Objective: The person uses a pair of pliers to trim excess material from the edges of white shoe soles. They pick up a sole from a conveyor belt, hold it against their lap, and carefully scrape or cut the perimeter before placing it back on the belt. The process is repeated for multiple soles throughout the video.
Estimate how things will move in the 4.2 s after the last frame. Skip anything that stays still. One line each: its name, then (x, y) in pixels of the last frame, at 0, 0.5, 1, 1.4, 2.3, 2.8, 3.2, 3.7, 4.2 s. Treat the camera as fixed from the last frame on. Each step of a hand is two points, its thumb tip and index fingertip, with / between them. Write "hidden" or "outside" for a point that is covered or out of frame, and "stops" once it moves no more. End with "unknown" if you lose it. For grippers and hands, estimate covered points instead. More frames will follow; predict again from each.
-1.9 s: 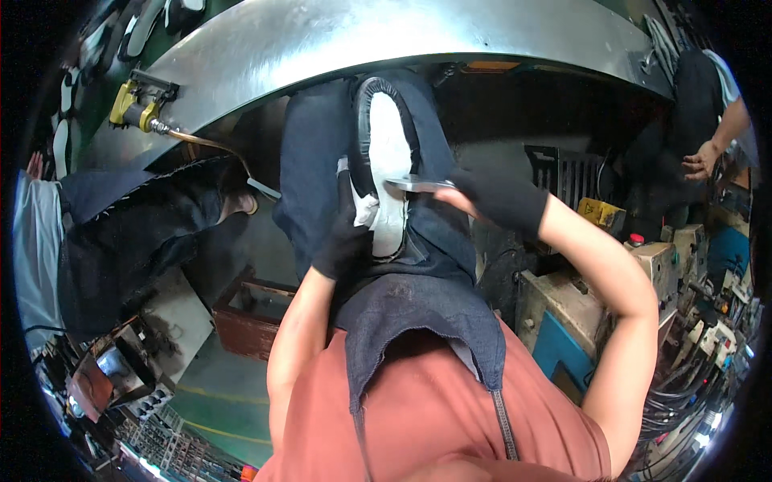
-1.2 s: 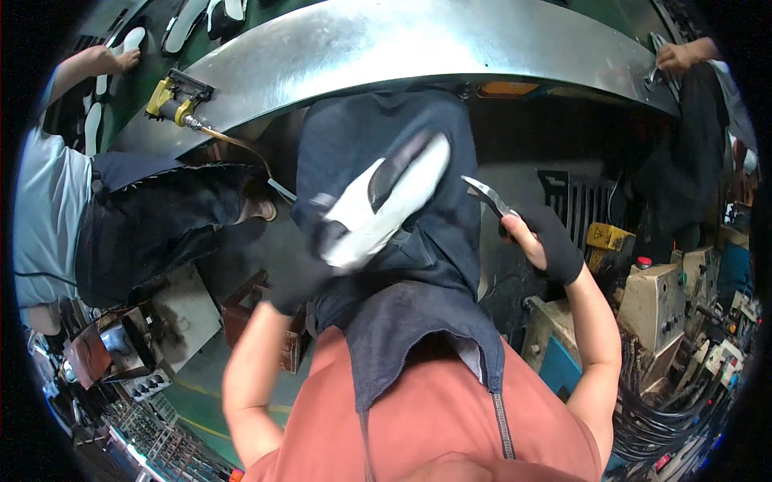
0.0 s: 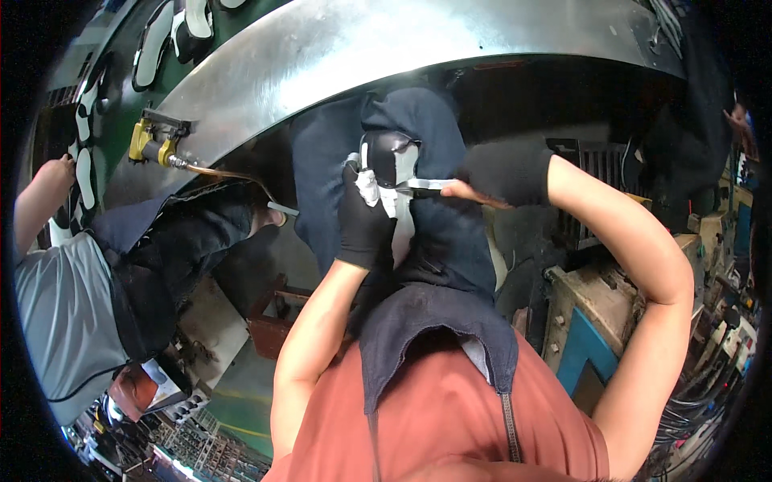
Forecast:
metal lasting pliers: (428, 186) (365, 223) (375, 214) (425, 195) (466, 178) (460, 170) (457, 162) (376, 188) (377, 184)
black and white shoe: (390, 190) (382, 195) (383, 192) (384, 192) outside stops
black and white shoe: hidden hidden hidden hidden outside outside (294, 184) (330, 197) (339, 181)
left hand: (383, 175)/(359, 153) (390, 210)/(362, 175) (382, 203)/(362, 169) (392, 214)/(352, 160) outside outside (263, 173)/(256, 145) (291, 145)/(341, 138) (328, 137)/(338, 118)
right hand: (448, 190)/(478, 189) (397, 215)/(417, 202) (399, 237)/(410, 217) (442, 206)/(449, 218) (475, 180)/(453, 209) (468, 176)/(449, 201) (462, 180)/(449, 208) (394, 198)/(376, 211) (383, 201)/(389, 207)

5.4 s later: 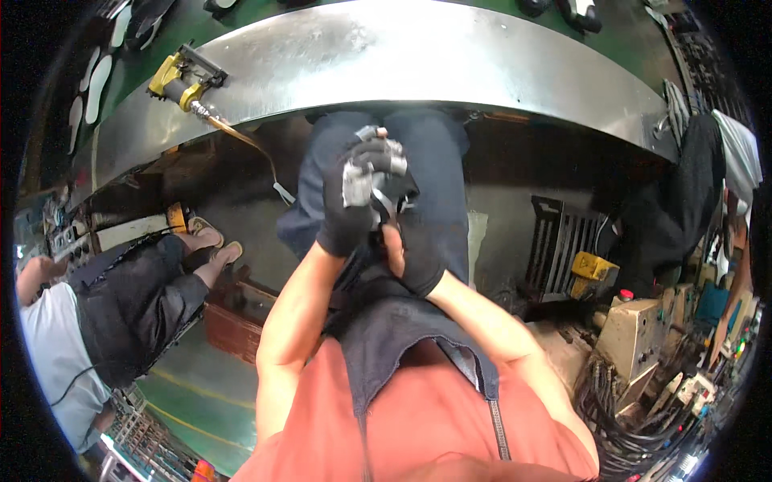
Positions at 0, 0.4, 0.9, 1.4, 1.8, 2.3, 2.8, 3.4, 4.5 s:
metal lasting pliers: (388, 211) (409, 295) (410, 172) (405, 208) (423, 193) (427, 220) (447, 255) (446, 232) (417, 239)
black and white shoe: (384, 193) (389, 236) (390, 195) (401, 188) (398, 199) (405, 194) (406, 199) (434, 193) (405, 183)
left hand: (364, 173)/(389, 161) (355, 214)/(371, 191) (382, 193)/(363, 166) (395, 215)/(375, 179) (390, 184)/(375, 160) (382, 233)/(389, 222) (394, 261)/(375, 212) (411, 236)/(392, 197) (379, 197)/(380, 169)
right hand: (386, 230)/(385, 230) (406, 299)/(392, 280) (423, 175)/(407, 200) (413, 224)/(419, 231) (435, 211)/(452, 218) (441, 236)/(447, 247) (471, 268)/(482, 268) (448, 245)/(465, 247) (436, 257)/(452, 253)

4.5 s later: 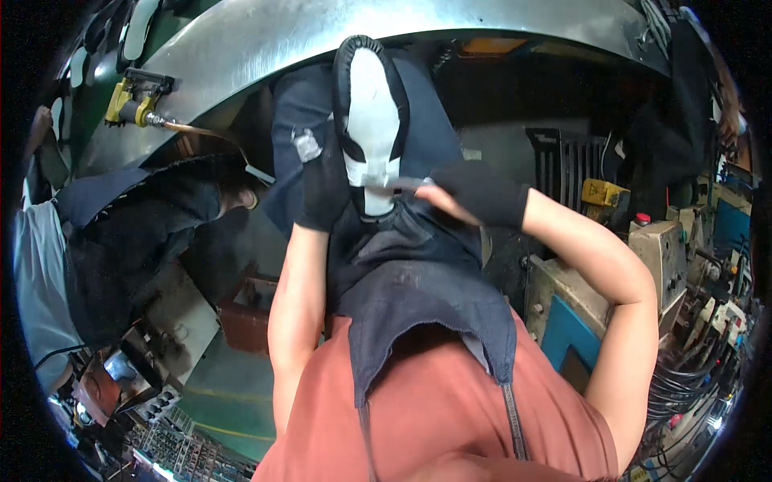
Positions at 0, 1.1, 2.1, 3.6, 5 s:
metal lasting pliers: (398, 184) (424, 152) (393, 199) (454, 162) (388, 174)
black and white shoe: (370, 127) (383, 126) (391, 123) outside hidden
black and white shoe: hidden hidden hidden (278, 156) (363, 160)
left hand: (350, 151)/(344, 122) (341, 107)/(371, 99) (399, 180)/(377, 120) (222, 139)/(229, 125) (327, 108)/(339, 91)
right hand: (422, 198)/(441, 192) (447, 167)/(459, 172) (419, 204)/(436, 177) (458, 167)/(441, 197) (396, 198)/(381, 201)

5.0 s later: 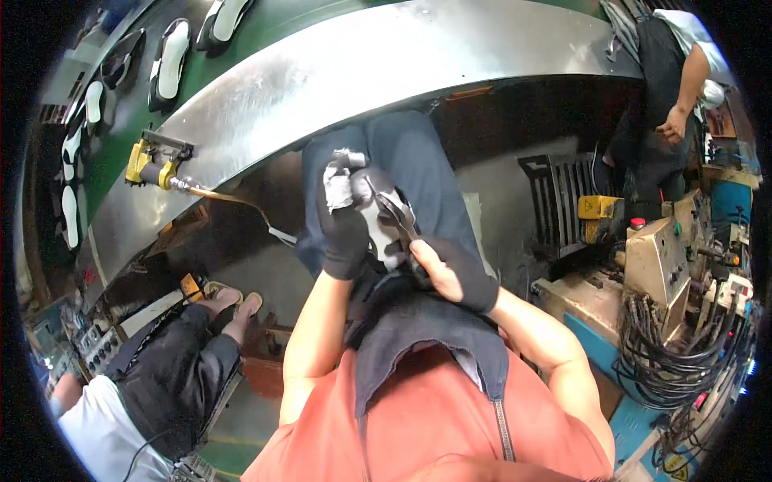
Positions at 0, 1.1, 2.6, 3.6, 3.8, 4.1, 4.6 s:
metal lasting pliers: (402, 225) (404, 219) (424, 180) (427, 233) (441, 235) (421, 226) (466, 233)
black and white shoe: (381, 217) (384, 208) (400, 207) (399, 209) (399, 206) (404, 190) (402, 209)
left hand: (345, 174)/(354, 157) (357, 177)/(378, 166) (392, 226)/(378, 205) (396, 249)/(382, 226) (383, 243)/(392, 236) (411, 234)/(393, 211) (397, 270)/(363, 238)
right hand: (411, 245)/(397, 249) (409, 251)/(406, 253) (432, 186)/(430, 206) (439, 238)/(446, 236) (454, 245)/(464, 253) (443, 237)/(456, 234) (478, 251)/(484, 259)

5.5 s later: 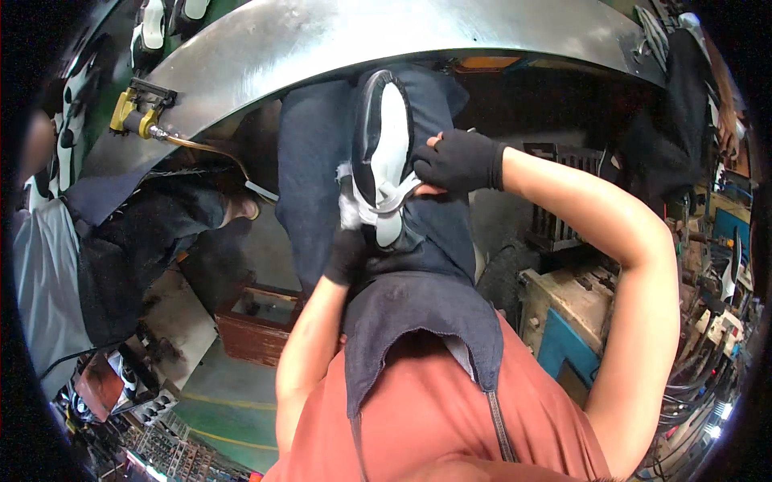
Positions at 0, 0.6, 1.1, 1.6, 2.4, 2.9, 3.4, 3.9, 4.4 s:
metal lasting pliers: (396, 196) (376, 205) (398, 170) (388, 163) (449, 199) (449, 208) (449, 199) (375, 175) (380, 198)
black and white shoe: (381, 157) (363, 155) (383, 148) (381, 159) (347, 33) outside stops
black and white shoe: hidden hidden hidden hidden outside outside (274, 34) (318, 160) (316, 164)
left hand: (387, 200)/(369, 167) (337, 170)/(337, 159) (360, 156)/(364, 142) (391, 182)/(368, 138) (344, 18)/outside outside (208, 73)/(201, 50) (288, 104)/(324, 109) (279, 119)/(325, 115)
right hand: (422, 192)/(435, 168) (401, 225)/(413, 217) (414, 189)/(426, 178) (410, 195)/(429, 187) (450, 214)/(438, 202) (447, 216)/(431, 219) (457, 209)/(436, 208) (395, 192)/(370, 206) (401, 180)/(375, 220)

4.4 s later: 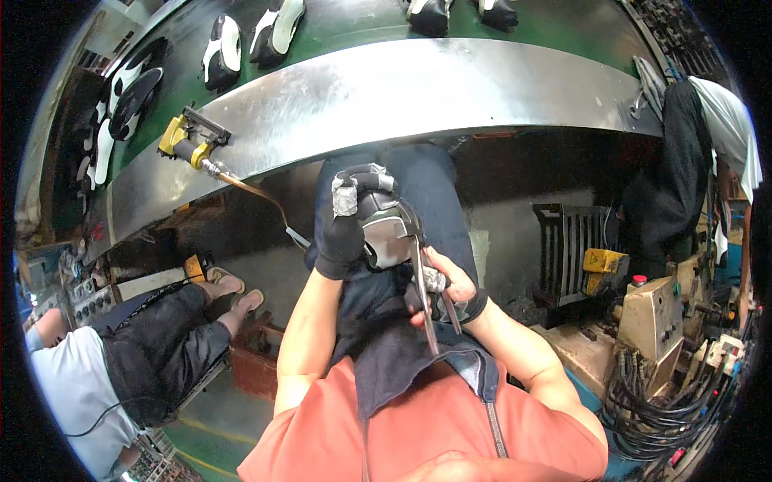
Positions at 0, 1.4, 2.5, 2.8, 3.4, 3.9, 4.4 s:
metal lasting pliers: (419, 259) (411, 245) (420, 219) (422, 213) (422, 242) (462, 228) (440, 275)
black and white shoe: (385, 229) (390, 216) (404, 259) (403, 231) (412, 232) (411, 224) (407, 231)
left hand: (347, 185)/(381, 185) (374, 187)/(400, 190) (380, 247)/(384, 232) (395, 219)/(372, 197) (397, 267)/(398, 239) (415, 227)/(387, 198) (415, 292)/(381, 264)
right hand: (436, 245)/(415, 277) (422, 246)/(398, 268) (416, 286)/(413, 276) (429, 210)/(428, 243) (440, 254)/(454, 262) (474, 245)/(486, 247) (454, 284)/(461, 291)

